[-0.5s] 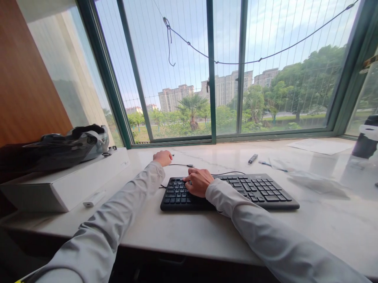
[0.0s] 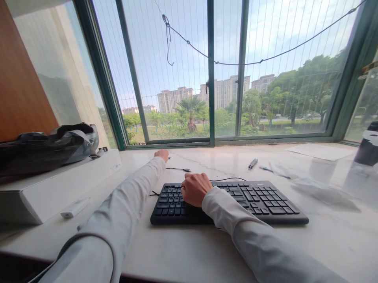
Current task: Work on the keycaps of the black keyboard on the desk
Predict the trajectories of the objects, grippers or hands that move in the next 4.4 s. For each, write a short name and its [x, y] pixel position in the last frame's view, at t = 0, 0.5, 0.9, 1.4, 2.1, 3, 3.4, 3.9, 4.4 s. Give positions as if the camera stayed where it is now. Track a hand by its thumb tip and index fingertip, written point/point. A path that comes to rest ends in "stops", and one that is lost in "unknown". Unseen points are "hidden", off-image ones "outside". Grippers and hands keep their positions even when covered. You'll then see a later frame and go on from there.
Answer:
left hand: [170, 158]/[169, 156] [173, 157]/[172, 158] [176, 155]/[175, 156] [185, 159]/[184, 159] [184, 175]/[183, 172] [185, 178]/[187, 172] [184, 177]/[188, 172] [185, 179]/[188, 174] [185, 177]/[185, 175]
right hand: [184, 186]/[186, 189] [182, 186]/[185, 189] [182, 184]/[184, 187] [185, 183]/[187, 186] [187, 181]/[185, 179] [186, 176]/[190, 175] [187, 177]/[190, 174] [188, 178]/[190, 174] [186, 177]/[191, 178]

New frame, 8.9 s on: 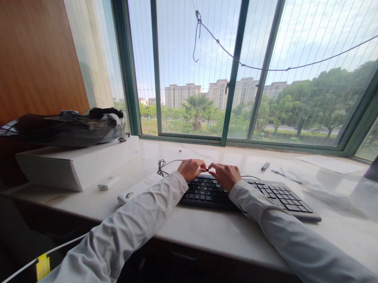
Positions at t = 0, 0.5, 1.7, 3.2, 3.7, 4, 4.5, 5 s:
small black keycap: [207, 170] [207, 172] [196, 173] [193, 175] stops
left hand: [206, 171]/[206, 169] [205, 172]/[205, 171] [198, 173]/[197, 170] [193, 175]/[194, 174] stops
right hand: [210, 171]/[210, 169] [209, 171]/[209, 171] [207, 173]/[206, 170] [201, 178]/[195, 174] stops

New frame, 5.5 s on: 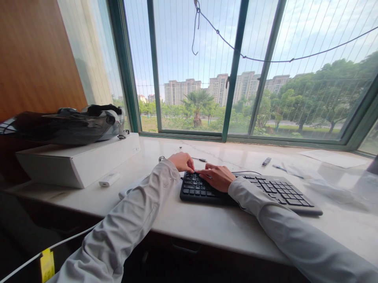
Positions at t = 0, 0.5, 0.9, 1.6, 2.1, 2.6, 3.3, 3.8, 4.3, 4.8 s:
left hand: [193, 173]/[193, 171] [196, 171]/[193, 172] [195, 173]/[193, 171] [194, 172]/[192, 169] [190, 163]/[188, 162] [188, 161]/[185, 161] [184, 153]/[182, 150] unknown
right hand: [200, 175]/[195, 171] [200, 176]/[195, 172] [200, 176]/[195, 172] [200, 175]/[195, 171] [197, 176]/[192, 171] [207, 173]/[200, 174] [209, 173]/[202, 174] [200, 175]/[200, 175] [199, 176]/[201, 176] [202, 171]/[203, 171]

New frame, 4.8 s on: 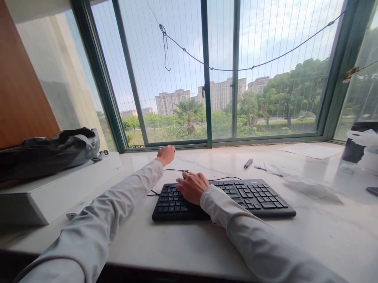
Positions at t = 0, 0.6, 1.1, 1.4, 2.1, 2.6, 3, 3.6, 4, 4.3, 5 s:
small black keycap: hidden [173, 163] [178, 170] [179, 173] [167, 184] [166, 187] stops
left hand: [175, 153]/[175, 152] [176, 168]/[176, 163] [179, 173]/[180, 165] [180, 175]/[180, 170] [167, 184]/[170, 182] [166, 187]/[169, 185] stops
right hand: [175, 185]/[180, 185] [181, 181]/[181, 179] [184, 176]/[184, 172] [185, 175]/[184, 170] [182, 184]/[180, 180] [182, 184]/[183, 185] stops

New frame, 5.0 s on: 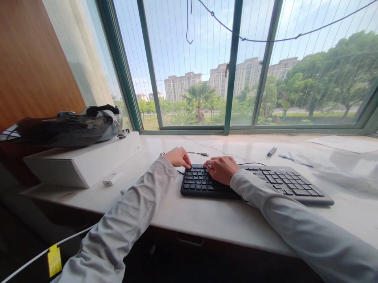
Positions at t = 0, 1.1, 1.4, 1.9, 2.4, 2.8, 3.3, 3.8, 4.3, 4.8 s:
right hand: [207, 165]/[206, 167] [194, 172]/[190, 168] [194, 171]/[190, 167] [194, 170]/[191, 166] [199, 169]/[194, 165] [201, 171]/[194, 165] [207, 167]/[201, 165] [213, 165]/[213, 171] [210, 167]/[202, 164] [204, 166]/[200, 164]

